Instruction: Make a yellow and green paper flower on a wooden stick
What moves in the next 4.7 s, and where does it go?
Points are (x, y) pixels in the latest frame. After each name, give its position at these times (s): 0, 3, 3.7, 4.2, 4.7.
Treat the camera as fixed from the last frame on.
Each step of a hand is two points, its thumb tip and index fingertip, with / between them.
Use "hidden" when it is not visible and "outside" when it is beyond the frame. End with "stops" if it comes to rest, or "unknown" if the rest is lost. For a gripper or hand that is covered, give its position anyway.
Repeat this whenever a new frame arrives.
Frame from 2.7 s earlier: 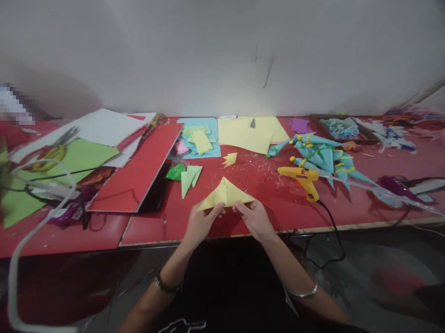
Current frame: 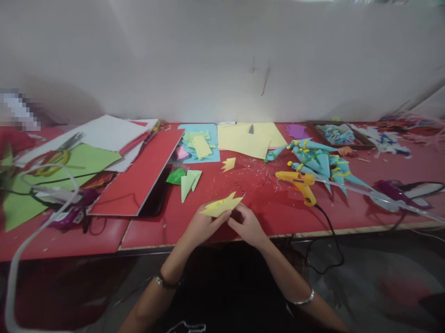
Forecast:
folded yellow origami paper: (222, 206) (228, 212) (224, 212) (225, 203) (228, 196)
right hand: (228, 216)/(223, 212) (233, 209)/(232, 210) (233, 207)/(232, 209) (234, 202)/(234, 201) (234, 200)/(235, 197)

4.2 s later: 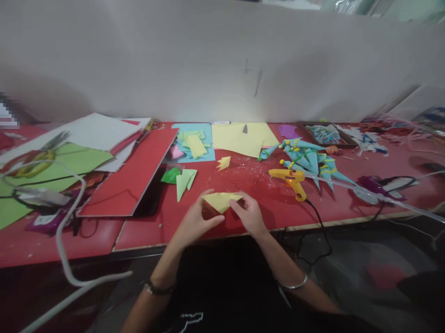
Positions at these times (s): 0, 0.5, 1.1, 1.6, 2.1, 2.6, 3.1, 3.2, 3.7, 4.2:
folded yellow origami paper: (221, 201) (224, 194) (227, 189) (228, 189) (232, 198) (230, 199) (231, 198) (233, 197) (228, 196) (227, 200)
left hand: (220, 213)/(213, 193) (224, 201)/(221, 199) (225, 197)/(221, 202) (226, 199)/(226, 196) (223, 204)/(226, 200) (220, 198)/(221, 197) stops
right hand: (230, 199)/(230, 199) (230, 197)/(231, 194) (229, 196)/(228, 194) (230, 196)/(232, 189) (232, 200)/(230, 196) (228, 199)/(228, 195) (235, 196)/(234, 191) (235, 196)/(234, 190) (230, 196)/(227, 199) (227, 198)/(226, 201)

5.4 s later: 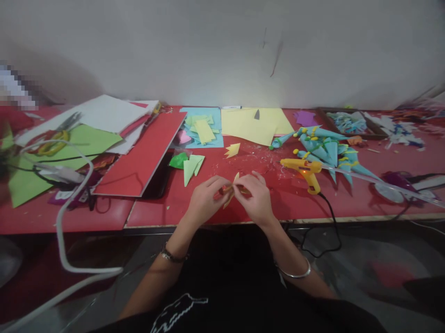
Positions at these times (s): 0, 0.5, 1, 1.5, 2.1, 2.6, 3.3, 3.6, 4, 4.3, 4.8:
folded yellow origami paper: (232, 189) (230, 192) (231, 193) (229, 192) (229, 191) (230, 191) (233, 193) (227, 190) (226, 191) (225, 195) (225, 195)
left hand: (230, 190)/(230, 189) (229, 186)/(228, 186) (232, 189)/(232, 186) (231, 186)/(230, 189) (234, 186)/(227, 195) (235, 189)/(231, 200) (234, 195)/(227, 199) (229, 186)/(228, 187) (229, 187)/(229, 185) (227, 184)/(226, 185) (229, 185)/(227, 188)
right hand: (236, 186)/(232, 189) (234, 186)/(231, 187) (234, 184)/(234, 186) (233, 186)/(232, 192) (232, 185)/(231, 190) (233, 185)/(232, 190) (235, 188)/(238, 189) (233, 187)/(236, 192) (235, 184)/(236, 196) (234, 188)/(235, 201) (232, 188)/(234, 201)

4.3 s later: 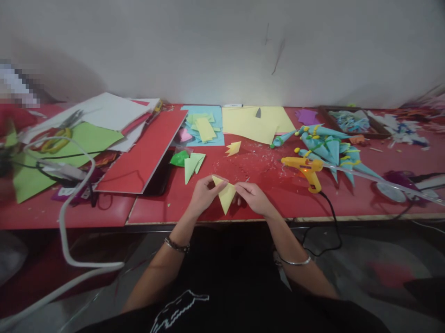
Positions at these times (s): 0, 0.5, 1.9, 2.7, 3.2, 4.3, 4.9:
folded yellow origami paper: (225, 192) (225, 192) (229, 190) (233, 182) (226, 189) (230, 195) (226, 190)
left hand: (228, 182)/(226, 183) (230, 182)/(227, 186) (232, 186)/(221, 199) (237, 190)/(230, 197) (230, 182)/(227, 191) (232, 190)/(230, 197) (229, 184)/(225, 194)
right hand: (234, 186)/(235, 198) (232, 185)/(235, 199) (236, 184)/(238, 191) (239, 182)/(242, 194) (235, 190)/(232, 184) (236, 189)/(237, 185) (239, 193)/(231, 188)

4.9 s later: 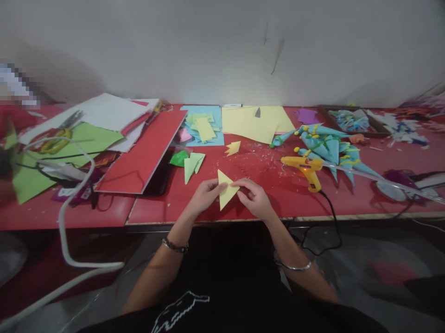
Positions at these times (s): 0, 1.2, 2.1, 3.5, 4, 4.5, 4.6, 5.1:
folded yellow origami paper: (226, 190) (231, 187) (230, 185) (236, 197) (229, 203) (237, 206) (238, 206) (223, 196)
left hand: (228, 184)/(225, 193) (231, 189)/(232, 202) (235, 190)/(232, 199) (231, 195)/(225, 206) (233, 195)/(224, 204) (234, 193)/(223, 208) (235, 194)/(223, 209) (215, 188)/(209, 208)
right hand: (239, 192)/(230, 188) (238, 187)/(236, 187) (237, 187)/(233, 192) (238, 185)/(245, 198) (230, 195)/(235, 207) (235, 197)/(240, 207) (235, 198)/(242, 208) (244, 191)/(239, 193)

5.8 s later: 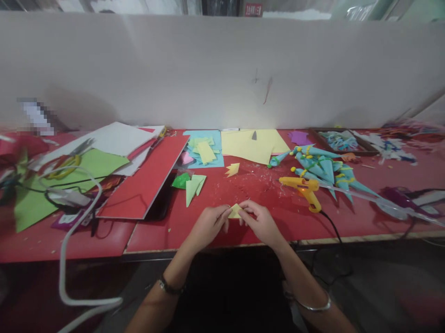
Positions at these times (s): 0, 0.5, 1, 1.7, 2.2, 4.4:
left hand: (231, 210)/(229, 228) (231, 210)/(222, 224) (228, 213)/(219, 224) (228, 219)/(221, 224) (228, 219)/(218, 225) unknown
right hand: (238, 211)/(237, 214) (231, 213)/(231, 212) (235, 209)/(232, 217) (239, 205)/(239, 218) (238, 209)/(237, 219) (223, 136)/(225, 132)

